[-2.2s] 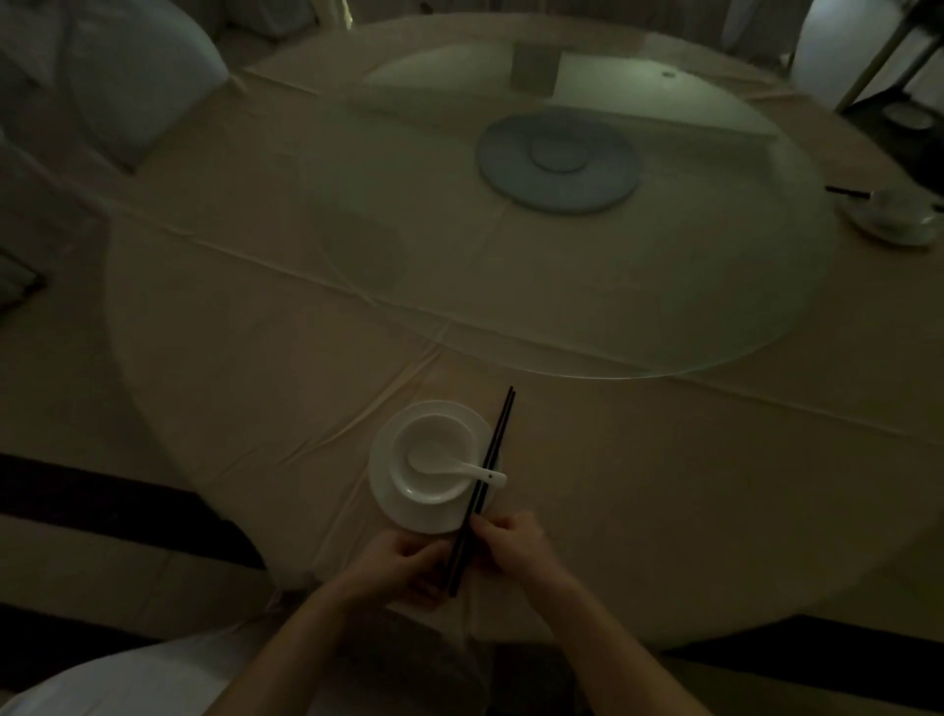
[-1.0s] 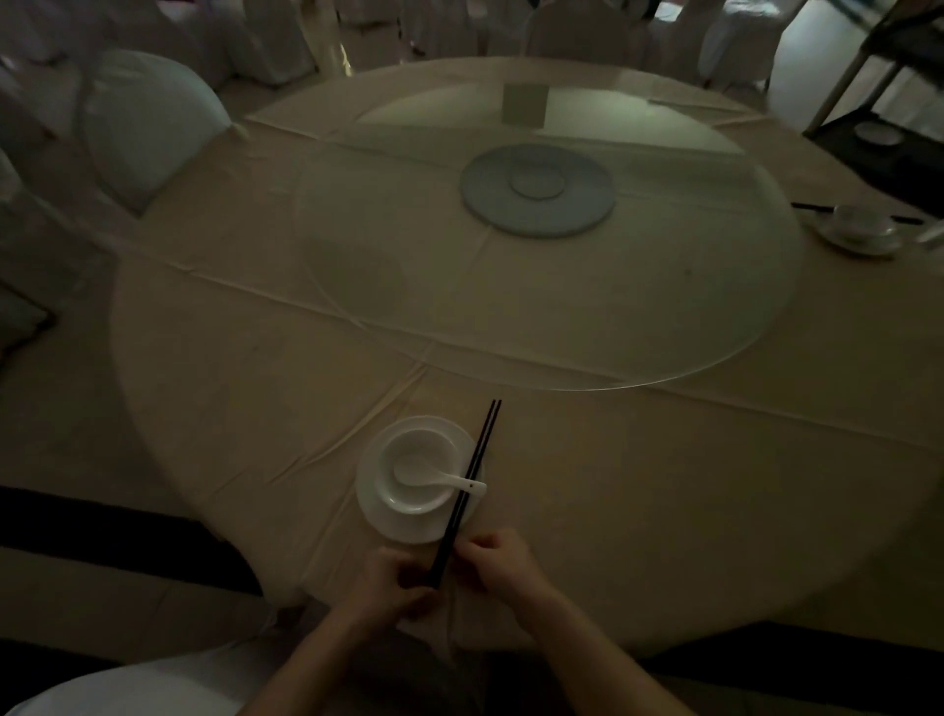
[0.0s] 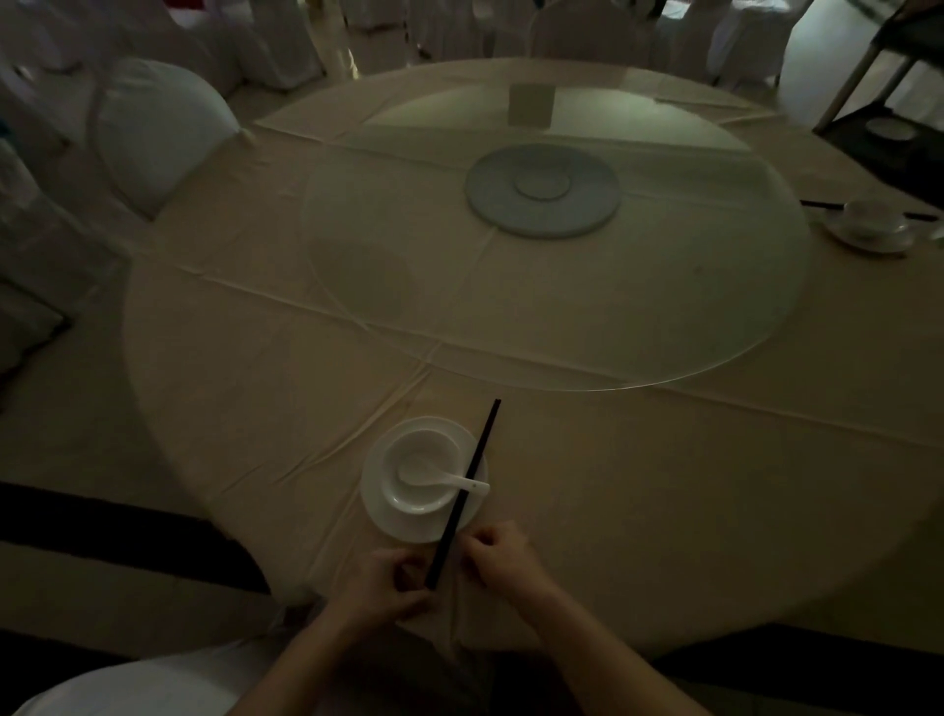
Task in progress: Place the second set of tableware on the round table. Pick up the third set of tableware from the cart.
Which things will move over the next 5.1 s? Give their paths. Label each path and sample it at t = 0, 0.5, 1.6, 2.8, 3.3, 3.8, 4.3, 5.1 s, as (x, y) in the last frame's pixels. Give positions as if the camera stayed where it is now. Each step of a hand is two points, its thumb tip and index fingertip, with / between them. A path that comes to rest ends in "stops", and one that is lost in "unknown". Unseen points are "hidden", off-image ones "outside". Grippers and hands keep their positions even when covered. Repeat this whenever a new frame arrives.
pair of black chopsticks: (463, 493) (491, 511) hidden hidden hidden hidden hidden hidden
left hand: (429, 598)/(429, 570) (521, 384)/(517, 389) outside outside outside outside outside outside
right hand: (460, 539)/(462, 565) (609, 411)/(603, 376) outside outside outside outside outside outside

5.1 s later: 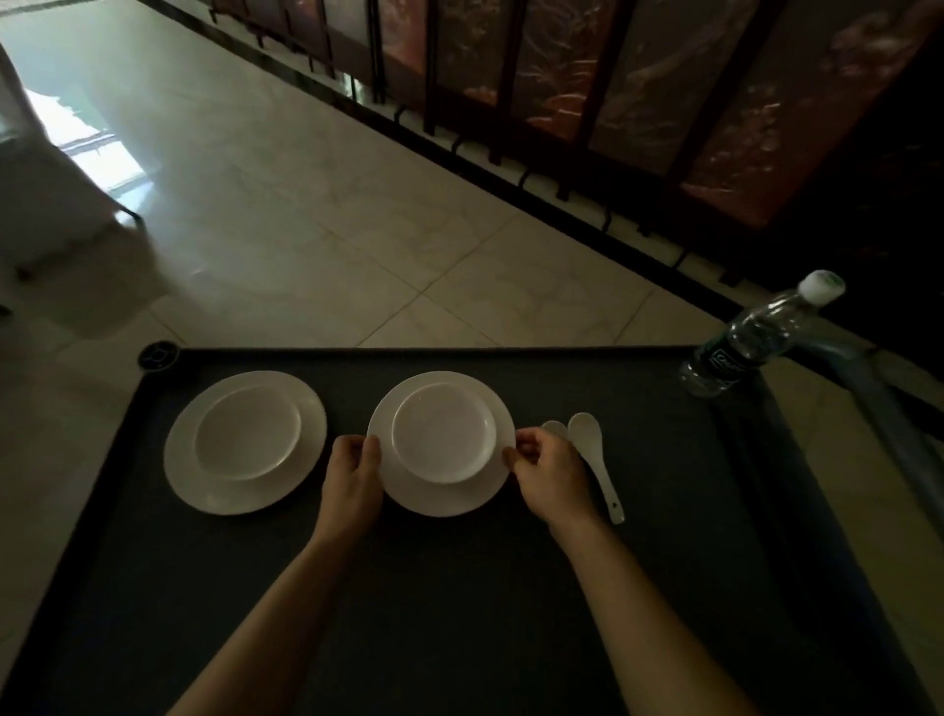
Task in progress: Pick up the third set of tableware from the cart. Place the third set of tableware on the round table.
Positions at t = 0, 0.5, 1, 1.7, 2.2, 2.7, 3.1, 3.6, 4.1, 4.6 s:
white plate with bowl: (441, 441) (538, 449) (611, 454) (555, 462) (498, 483) (494, 484) (473, 474) (350, 498) outside hidden
pair of black chopsticks: hidden (749, 475) (749, 475) (710, 465) (621, 429) (622, 437) (613, 427) (489, 401) outside hidden
white ceramic spoon: (594, 458) (594, 458) (594, 458) (594, 458) (594, 458) (612, 455) (594, 416) (466, 393) outside hidden
left hand: (376, 435)/(378, 438) (472, 431)/(485, 427) (544, 434)/(562, 430) (490, 457)/(497, 444) (424, 483)/(439, 473) (418, 486)/(429, 472) (387, 477)/(404, 463) (207, 516)/(242, 488) outside unknown
right hand: (506, 448)/(506, 433) (619, 456)/(618, 457) (752, 512)/(772, 508) (718, 486)/(717, 495) (604, 460)/(611, 469) (607, 467)/(612, 470) (578, 443)/(575, 471) (448, 449)/(461, 480) outside unknown

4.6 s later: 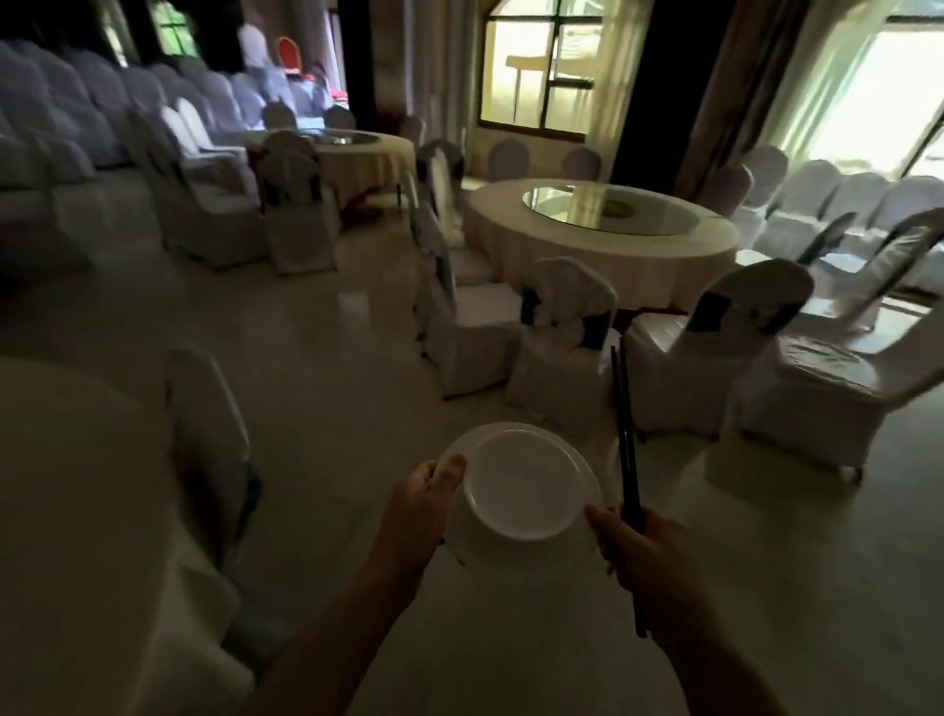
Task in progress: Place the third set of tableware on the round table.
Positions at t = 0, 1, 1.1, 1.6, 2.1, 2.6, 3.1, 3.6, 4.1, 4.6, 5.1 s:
white plate with bowl: (522, 499) (175, 311) (141, 313) (41, 391) (60, 464) (64, 515) (59, 531) stops
pair of black chopsticks: (628, 487) (218, 254) (183, 250) (48, 312) (28, 393) (23, 456) (11, 479) (10, 450) (1, 444) (7, 469) (18, 463)
white ceramic spoon: (570, 526) (205, 238) (169, 234) (41, 297) (24, 374) (12, 438) (0, 464) outside (24, 447) (44, 470) (43, 476)
left hand: (458, 455)/(472, 476) (109, 279)/(129, 294) (75, 277)/(93, 292) outside (32, 428)/(33, 446) (40, 483)/(41, 498) (26, 503)/(39, 514) (64, 479)/(63, 478) (69, 416)/(75, 414) (54, 438)/(63, 431) (81, 425)/(85, 421)
right hand: (590, 506)/(596, 543) (210, 272)/(228, 282) (176, 268)/(197, 276) (61, 327)/(86, 328) (57, 396)/(86, 388) (52, 451)/(81, 437) (43, 470)/(66, 457) (28, 442)/(53, 442) (32, 432)/(50, 423) (36, 454)/(54, 441) (17, 447)/(47, 453)

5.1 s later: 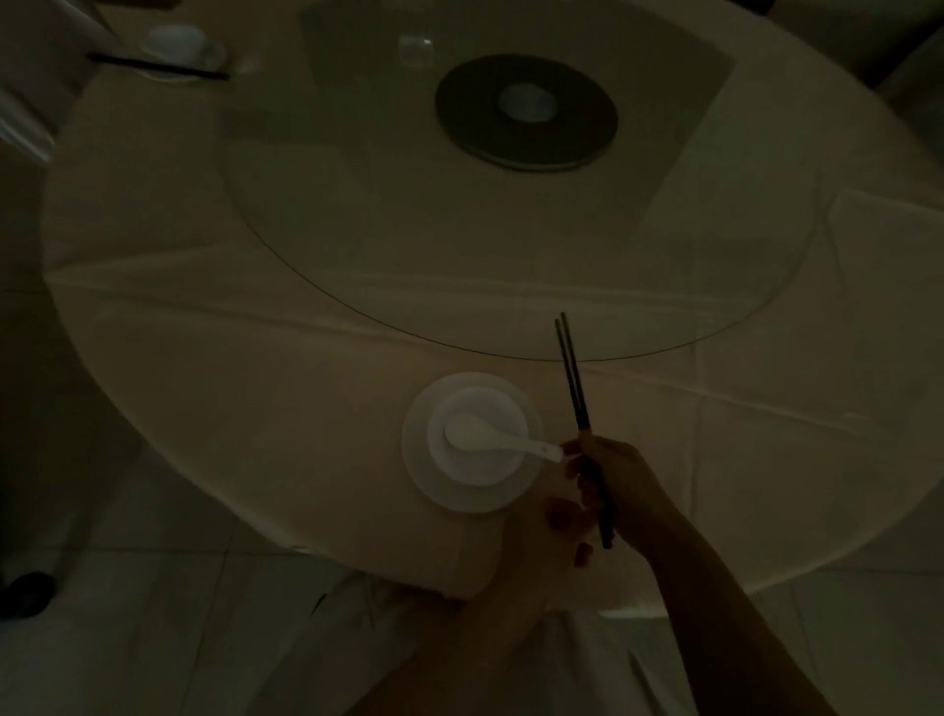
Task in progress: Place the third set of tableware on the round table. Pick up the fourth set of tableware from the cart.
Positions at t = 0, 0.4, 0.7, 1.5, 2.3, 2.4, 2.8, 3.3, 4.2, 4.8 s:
pair of black chopsticks: (584, 430) (564, 456) (537, 469) (518, 462) (520, 461) (521, 460) (522, 485) (522, 485) hidden hidden
left hand: (587, 514)/(588, 523) (573, 547)/(574, 557) (544, 568)/(545, 571) (510, 557)/(516, 560) (517, 552)/(525, 546) (518, 555)/(525, 554) (470, 551)/(469, 571) (13, 511)/(17, 519) unknown
right hand: (580, 430)/(559, 457) (550, 480)/(536, 499) (533, 506)/(530, 524) (511, 498)/(505, 514) (511, 498)/(504, 511) (512, 498)/(504, 512) (551, 515)/(550, 550) (241, 458)/(258, 410) unknown

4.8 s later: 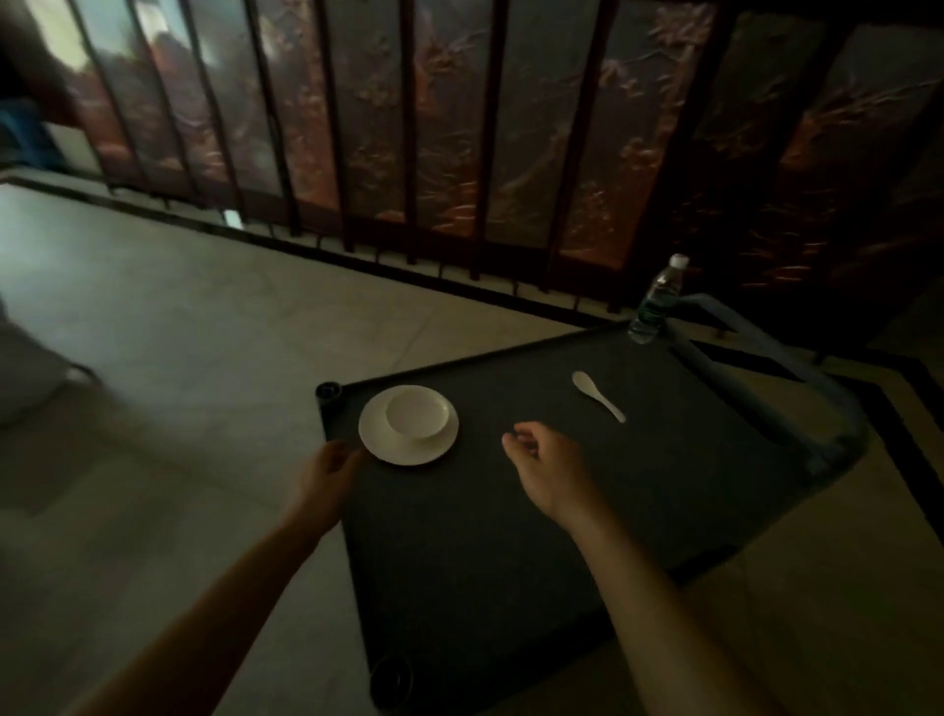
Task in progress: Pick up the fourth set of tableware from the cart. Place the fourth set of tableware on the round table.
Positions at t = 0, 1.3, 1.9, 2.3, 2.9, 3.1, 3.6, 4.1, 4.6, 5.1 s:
white plate with bowl: (409, 424) (482, 398) (611, 369) (625, 365) (581, 381) (558, 394) (539, 409) (509, 409) (463, 425) (341, 566)
pair of black chopsticks: hidden hidden (742, 365) (719, 369) (694, 369) (670, 369) (612, 376) (579, 353) (528, 353) (408, 439)
white ceramic spoon: (596, 394) (596, 394) (596, 394) (596, 394) (596, 394) (596, 394) (592, 391) (549, 356) (484, 364) (341, 455)
left hand: (362, 450)/(347, 441) (441, 391)/(437, 397) (576, 358)/(574, 355) (590, 356)/(594, 352) (548, 377)/(552, 370) (527, 391)/(522, 387) (499, 414)/(502, 404) (462, 416)/(462, 408) (405, 447)/(413, 436) (279, 608)/(251, 641)
right hand: (503, 434)/(511, 422) (525, 395)/(521, 390) (673, 357)/(670, 368) (723, 391)/(722, 389) (696, 385)/(697, 383) (657, 382)/(659, 382) (592, 407)/(602, 400) (554, 369)/(550, 380) (487, 385)/(488, 395) (357, 478)/(360, 503)

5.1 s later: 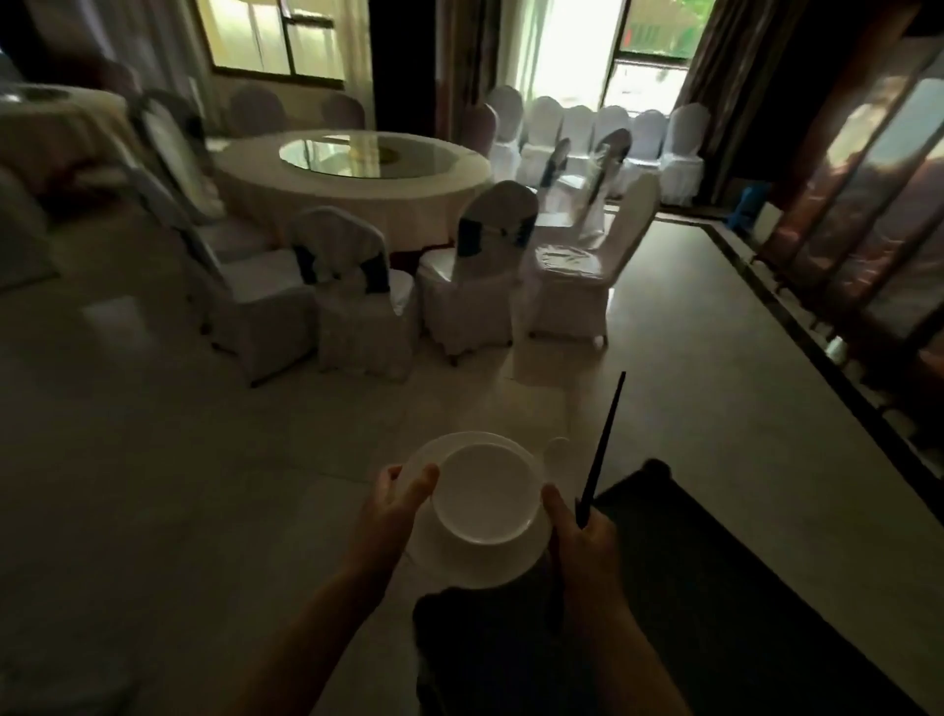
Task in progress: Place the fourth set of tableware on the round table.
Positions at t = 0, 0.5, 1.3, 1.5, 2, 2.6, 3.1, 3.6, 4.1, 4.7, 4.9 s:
white plate with bowl: (478, 506) (171, 358) outside outside outside outside outside hidden hidden hidden hidden
pair of black chopsticks: (586, 505) (232, 312) outside outside outside outside outside hidden hidden hidden hidden
white ceramic spoon: (561, 469) (241, 315) outside outside outside outside outside hidden hidden hidden hidden
left hand: (434, 461)/(423, 466) (111, 336)/(121, 350) outside outside outside outside outside unknown
right hand: (545, 489)/(533, 506) (222, 327)/(240, 361) outside outside outside outside outside unknown

